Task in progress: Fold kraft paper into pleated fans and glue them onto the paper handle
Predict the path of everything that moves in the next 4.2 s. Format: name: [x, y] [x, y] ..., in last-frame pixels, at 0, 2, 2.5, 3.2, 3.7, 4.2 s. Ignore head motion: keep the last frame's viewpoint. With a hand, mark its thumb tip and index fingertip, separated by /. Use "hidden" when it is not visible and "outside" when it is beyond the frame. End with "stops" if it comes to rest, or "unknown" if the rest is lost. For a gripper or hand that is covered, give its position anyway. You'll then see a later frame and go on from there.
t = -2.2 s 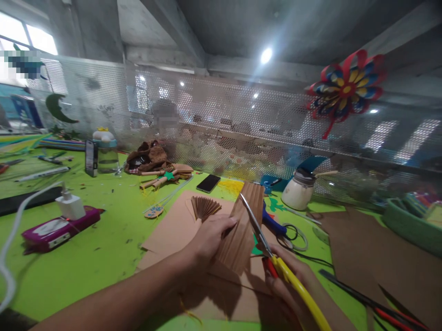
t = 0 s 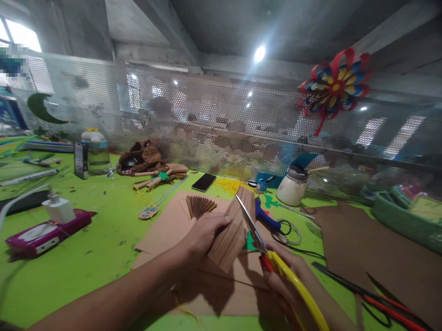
scissors with yellow and red handles: [269, 256] [271, 253] [271, 252] [279, 258] [279, 268] [279, 268]
pleated kraft paper piece: [231, 239] [233, 245] [233, 244] [227, 220] [236, 239] [246, 248]
left hand: [230, 219]/[231, 234] [234, 223]/[236, 238] [233, 223]/[232, 237] [229, 208]/[233, 210] [243, 222]/[250, 231] [248, 229]/[251, 240]
right hand: [258, 269]/[253, 248] [264, 275]/[253, 246] [260, 271]/[252, 247] [284, 263]/[275, 248] [247, 229]/[248, 235] [255, 234]/[256, 242]

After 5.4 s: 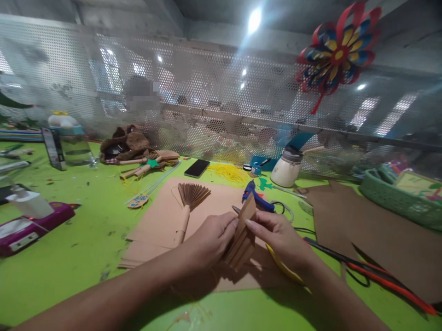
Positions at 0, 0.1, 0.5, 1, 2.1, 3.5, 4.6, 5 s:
scissors with yellow and red handles: [272, 251] [272, 251] [272, 251] [272, 251] [272, 251] [242, 238] [246, 243] [247, 243]
pleated kraft paper piece: [242, 234] [243, 235] [243, 234] [241, 238] [221, 219] [214, 205] [215, 208] [216, 209]
right hand: [247, 225]/[246, 236] [247, 226]/[245, 235] [248, 224]/[249, 235] [246, 226]/[247, 237] [271, 225]/[268, 223] [231, 236]/[232, 225] [236, 238]/[236, 231] [235, 239]/[237, 230]

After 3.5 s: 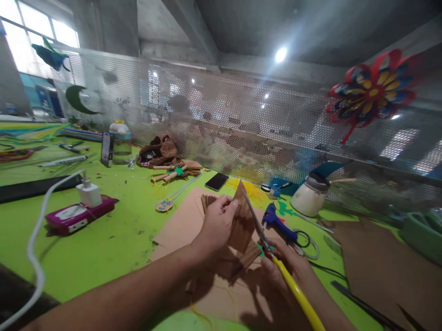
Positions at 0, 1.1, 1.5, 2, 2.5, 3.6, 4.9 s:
scissors with yellow and red handles: [276, 261] [279, 267] [279, 268] [282, 267] [283, 267] [282, 265] [321, 286]
pleated kraft paper piece: [241, 221] [242, 224] [243, 225] [248, 236] [250, 238] [254, 245] [247, 235]
left hand: [240, 202]/[239, 209] [241, 203]/[239, 211] [243, 205]/[240, 213] [248, 212]/[246, 223] [251, 215]/[247, 226] [259, 221]/[252, 230] [256, 221]/[252, 223]
right hand: [258, 257]/[256, 245] [262, 260]/[259, 252] [261, 261]/[259, 251] [265, 254]/[256, 252] [265, 255]/[260, 252] [267, 254]/[261, 249] [309, 266]/[300, 257]

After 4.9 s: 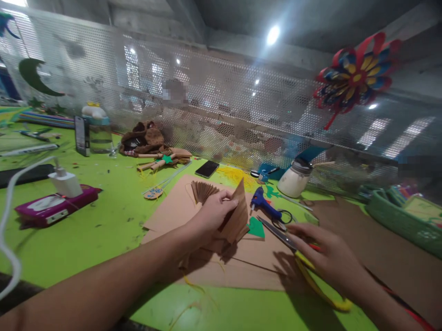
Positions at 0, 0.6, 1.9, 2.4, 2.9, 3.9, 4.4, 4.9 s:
scissors with yellow and red handles: [298, 253] [316, 252] stops
pleated kraft paper piece: [235, 216] [249, 240] [252, 238] [257, 234] [253, 233] [251, 232] [252, 230] [252, 229]
left hand: [243, 203]/[240, 205] [255, 217]/[249, 229] [256, 230]/[259, 235] [261, 236]/[271, 235] [261, 236]/[268, 235] [261, 235]/[266, 231] [261, 248]/[269, 228] [262, 245]/[267, 220]
right hand: [289, 238]/[283, 232] [256, 227]/[255, 231] [254, 233]/[258, 245] [255, 233]/[258, 243] [255, 238]/[256, 245] [252, 238]/[255, 245] [250, 233]/[250, 239] [254, 231]/[256, 237]

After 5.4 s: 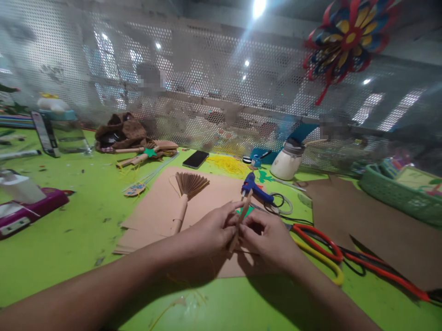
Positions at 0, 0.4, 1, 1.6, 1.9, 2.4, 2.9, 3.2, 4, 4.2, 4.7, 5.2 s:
pleated kraft paper piece: [241, 219] [247, 213] [246, 209] [249, 205] [255, 202] [257, 210] [246, 196] [256, 197] [252, 196] [253, 196] [253, 196] [257, 198]
left hand: [252, 231]/[259, 208] [245, 231]/[258, 228] [246, 230]/[256, 218] [250, 222]/[252, 209] [250, 221]/[244, 229] [251, 228]/[243, 235] [242, 212]/[244, 217] [245, 218]/[250, 227] [245, 216]/[243, 225] [245, 216]/[242, 225] [244, 218]/[246, 227] [245, 218]/[245, 227]
right hand: [242, 227]/[244, 237] [243, 224]/[247, 231] [243, 217]/[247, 228] [239, 216]/[244, 222] [244, 209]/[249, 217] [276, 188]/[277, 192] [254, 199]/[248, 209] [245, 208]/[248, 221] [243, 211]/[241, 217] [242, 212]/[244, 220] [242, 212]/[242, 220] [243, 211]/[242, 215]

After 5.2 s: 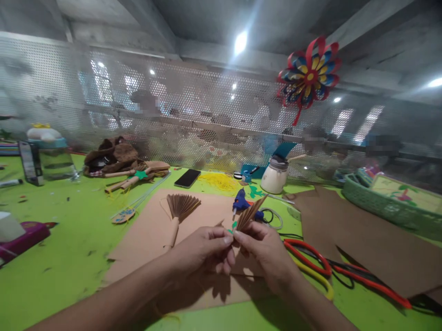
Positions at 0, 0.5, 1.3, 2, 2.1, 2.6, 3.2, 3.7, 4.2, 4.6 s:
pleated kraft paper piece: [247, 218] [241, 217] [239, 215] [229, 211] [225, 213] [220, 213] [232, 206] [239, 216] [233, 223] [232, 225]
pleated kraft paper triangle: hidden hidden hidden [214, 251] [214, 251] [214, 251] [214, 251] [221, 242] [221, 238] [221, 248]
left hand: [236, 239]/[237, 249] [234, 236]/[233, 246] [237, 238]/[238, 244] [224, 226]/[224, 225] [220, 222]/[220, 221] unknown
right hand: [234, 232]/[233, 236] [233, 237]/[230, 237] [232, 236]/[231, 237] [239, 234]/[237, 236] [240, 234]/[237, 235] [244, 234]/[237, 231] [244, 227]/[244, 229] [250, 228]/[250, 234] [247, 236]/[248, 243] [243, 236]/[239, 230]

